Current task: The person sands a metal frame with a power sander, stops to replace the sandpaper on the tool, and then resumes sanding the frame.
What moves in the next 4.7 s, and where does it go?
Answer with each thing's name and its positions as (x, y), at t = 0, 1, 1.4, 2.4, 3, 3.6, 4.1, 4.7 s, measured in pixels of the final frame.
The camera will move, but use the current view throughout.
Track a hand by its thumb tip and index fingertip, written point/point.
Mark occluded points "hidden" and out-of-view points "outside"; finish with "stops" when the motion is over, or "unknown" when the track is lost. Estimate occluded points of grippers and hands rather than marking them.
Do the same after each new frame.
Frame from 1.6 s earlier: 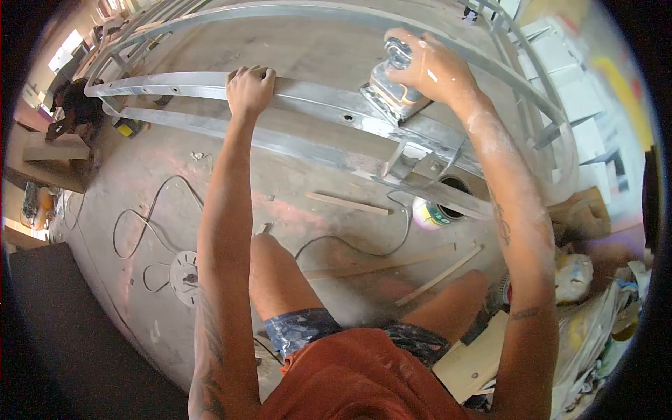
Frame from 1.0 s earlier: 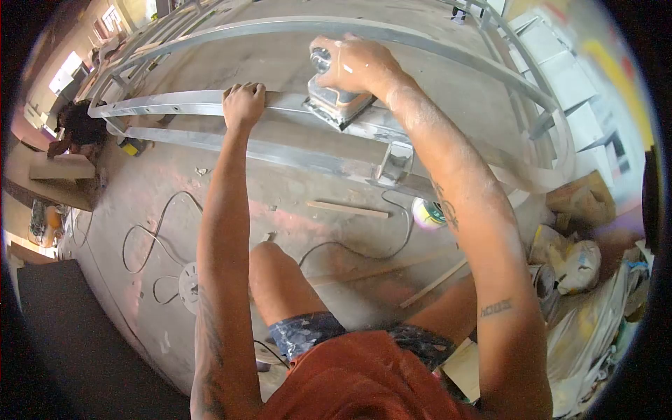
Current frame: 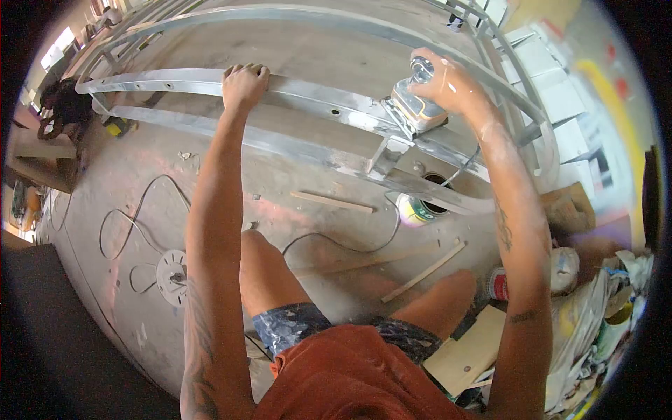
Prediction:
grey and orange power sander: (417, 101) (403, 98) (409, 95) (497, 140) (449, 117) (380, 87) (473, 173) (397, 195)
left hand: (263, 66)/(261, 70) (263, 67)/(263, 70) (264, 65)/(262, 70) (370, 130)/(389, 103) (334, 118)/(349, 87) (323, 115)/(315, 78) (335, 115)/(321, 76) (342, 119)/(323, 82)
right hand: (414, 84)/(416, 53) (402, 83)/(406, 51) (406, 79)/(412, 46) (496, 122)/(505, 95) (445, 99)/(459, 70) (373, 71)/(373, 39) (476, 170)/(486, 133) (390, 211)/(413, 199)

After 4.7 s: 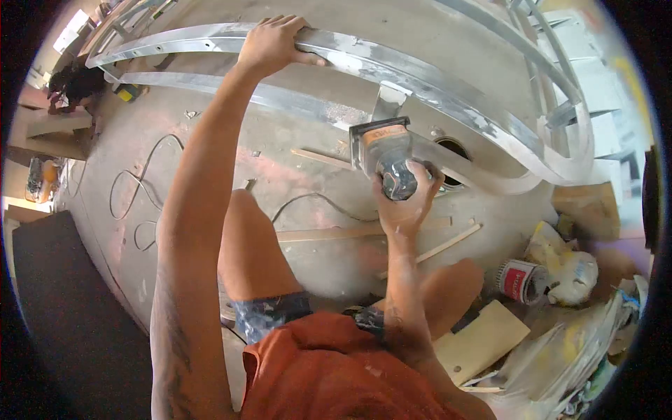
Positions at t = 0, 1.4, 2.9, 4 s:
grey and orange power sander: (386, 155) (350, 122) (366, 124) (359, 120)
right hand: (377, 174)/(406, 162) (333, 141)/(353, 132) (344, 136)/(376, 132) (336, 128)/(380, 126)

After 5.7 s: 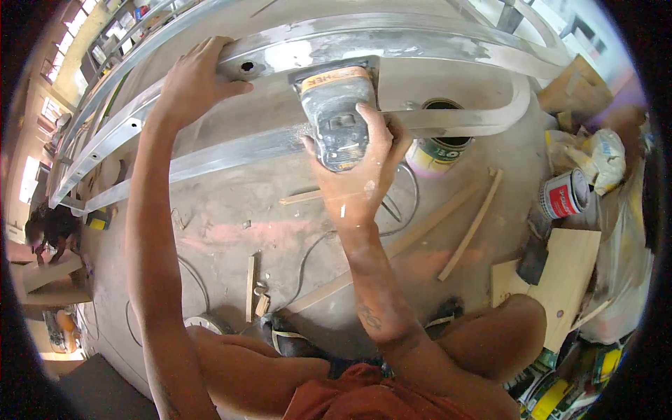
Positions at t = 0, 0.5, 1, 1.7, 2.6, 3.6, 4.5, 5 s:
grey and orange power sander: (338, 112) (322, 109) (314, 112) (404, 103) (351, 127) (348, 118) (418, 132) (411, 109)
right hand: (310, 141)/(355, 101) (296, 142)/(341, 99) (291, 146)/(336, 101) (369, 122)/(437, 99) (332, 152)/(370, 124) (329, 143)/(370, 113) (402, 143)/(457, 138) (408, 112)/(434, 75)

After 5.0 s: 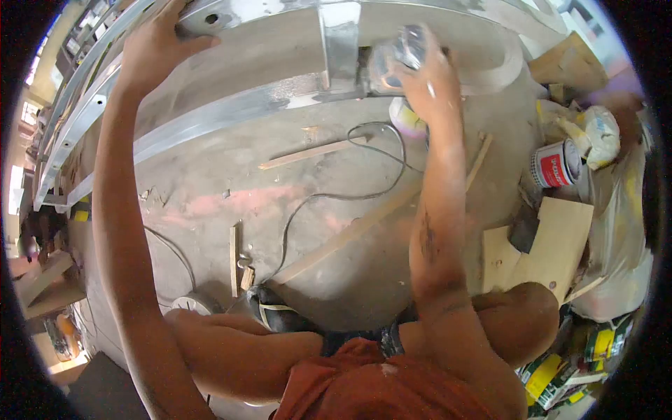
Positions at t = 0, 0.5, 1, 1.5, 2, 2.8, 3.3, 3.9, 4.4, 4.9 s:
grey and orange power sander: (397, 60) (379, 42) (373, 42) (375, 45) (373, 50) (397, 54) (384, 48) stops
left hand: (208, 37)/outside (204, 35)/outside (202, 35)/outside (213, 43)/outside (207, 33)/outside (217, 19)/outside (213, 25)/(179, 3) (218, 24)/(184, 0) (212, 24)/(182, 0) (207, 25)/(177, 3)
right hand: (394, 62)/(423, 25) (375, 41)/(387, 11) (377, 42)/(379, 17) (380, 43)/(377, 23) (379, 48)/(369, 16) (420, 50)/(417, 40) (408, 43)/(405, 34) (410, 45)/(407, 36) stops

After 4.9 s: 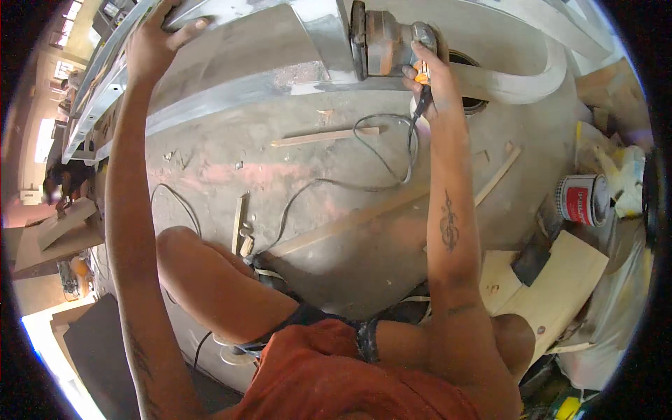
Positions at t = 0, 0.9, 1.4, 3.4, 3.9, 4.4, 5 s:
grey and orange power sander: (388, 43) (387, 37) (388, 42) hidden hidden (296, 47) (302, 52)

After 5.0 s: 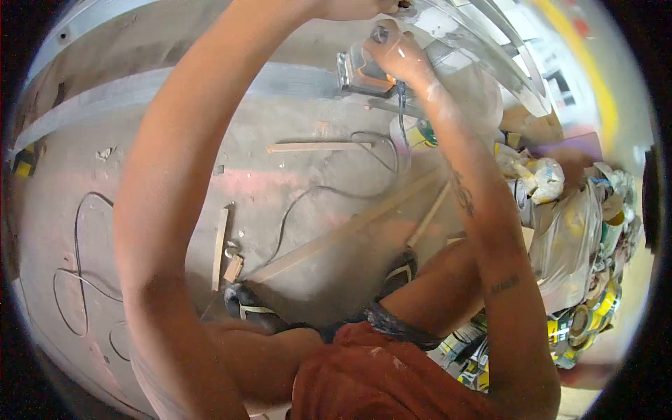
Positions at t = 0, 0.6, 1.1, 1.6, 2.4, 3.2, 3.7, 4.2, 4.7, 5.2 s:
grey and orange power sander: (368, 65) (368, 61) (369, 61) (369, 64) (368, 57) (373, 72) (291, 46) (326, 58) (379, 68) (380, 64)
left hand: (387, 3)/outside (380, 2)/outside outside outside outside (395, 41)/(392, 27) (315, 38)/(301, 17) (337, 43)/(322, 18) (367, 41)/(355, 45) (370, 38)/(356, 44)
right hand: (366, 46)/(377, 25) (371, 37)/(369, 32) (371, 44)/(365, 36) (366, 44)/(373, 31) (368, 42)/(366, 27) (356, 51)/(361, 33) (271, 42)/(301, 19) (456, 179)/(449, 161) (463, 177)/(452, 155) (458, 127)/(455, 116)

